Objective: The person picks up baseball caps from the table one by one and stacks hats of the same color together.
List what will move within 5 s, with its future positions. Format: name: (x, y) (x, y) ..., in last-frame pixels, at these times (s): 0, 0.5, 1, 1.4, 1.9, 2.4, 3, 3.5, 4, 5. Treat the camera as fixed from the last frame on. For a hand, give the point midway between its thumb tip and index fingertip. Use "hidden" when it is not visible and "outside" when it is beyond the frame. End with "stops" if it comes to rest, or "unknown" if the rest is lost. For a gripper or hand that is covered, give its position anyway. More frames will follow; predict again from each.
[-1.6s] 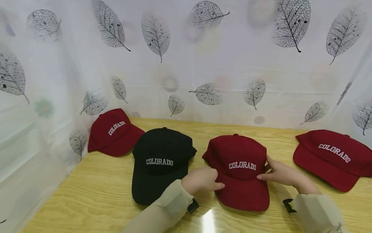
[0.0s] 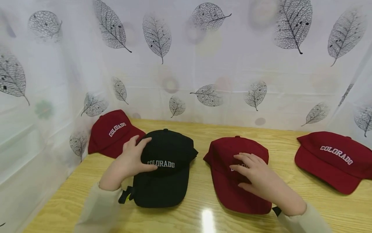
black Colorado baseball cap: (164, 165) (165, 165) (169, 162) stops
red Colorado baseball cap: (240, 172) (240, 172) (243, 168) (245, 165) stops
red Colorado baseball cap: (115, 133) (115, 133) (115, 133) (115, 133) (115, 133) (115, 133) (115, 133) (116, 132) (116, 131) (121, 118)
left hand: (154, 152) (159, 152) (165, 149) (168, 148) (165, 147) (143, 147) (132, 148) (130, 148) (124, 141) (112, 129)
right hand: (235, 177) (237, 178) (242, 172) (245, 169) stops

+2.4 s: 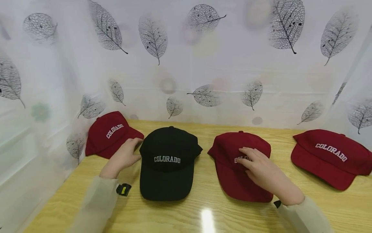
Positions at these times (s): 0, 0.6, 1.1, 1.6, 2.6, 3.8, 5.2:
red Colorado baseball cap: (113, 133) (113, 133) (113, 134) (113, 132) (118, 119) (142, 112) (175, 110)
left hand: (141, 148) (129, 150) (127, 149) (122, 142) (109, 130) (128, 129) (161, 129)

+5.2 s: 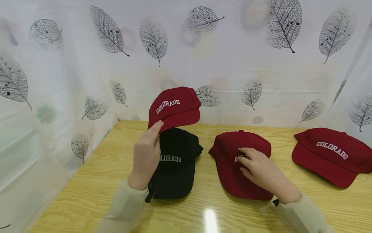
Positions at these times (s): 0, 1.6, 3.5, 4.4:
red Colorado baseball cap: (174, 109) (225, 115) (242, 133) (245, 132)
left hand: (161, 129) (210, 134) (211, 142) (216, 146)
right hand: (238, 164) (254, 145) (274, 139) (274, 144)

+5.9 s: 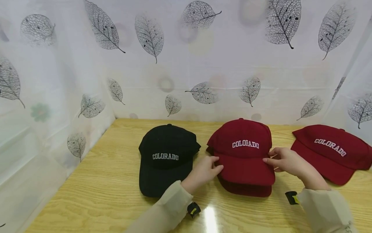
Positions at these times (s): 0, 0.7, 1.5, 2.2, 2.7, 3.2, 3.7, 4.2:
red Colorado baseball cap: (243, 151) (242, 157) (241, 159) stops
left hand: (222, 163) (222, 170) (222, 172) (218, 163) (223, 169) (221, 172) (219, 170) (222, 149)
right hand: (265, 160) (263, 166) (263, 169) (265, 161) (262, 163) (260, 164) (261, 164) (255, 144)

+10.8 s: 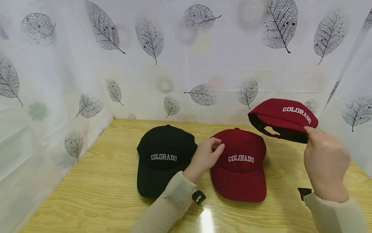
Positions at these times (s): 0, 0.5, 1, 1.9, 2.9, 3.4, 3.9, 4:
red Colorado baseball cap: (285, 118) (259, 113) (237, 120) (238, 120) (240, 124) (239, 130) (237, 141) (238, 143)
left hand: (224, 144) (222, 137) (216, 132) (211, 130) (213, 135) (217, 143) (215, 151) (216, 153)
right hand: (310, 129) (288, 132) (262, 142) (271, 139) (274, 139) (270, 144) (266, 155) (266, 157)

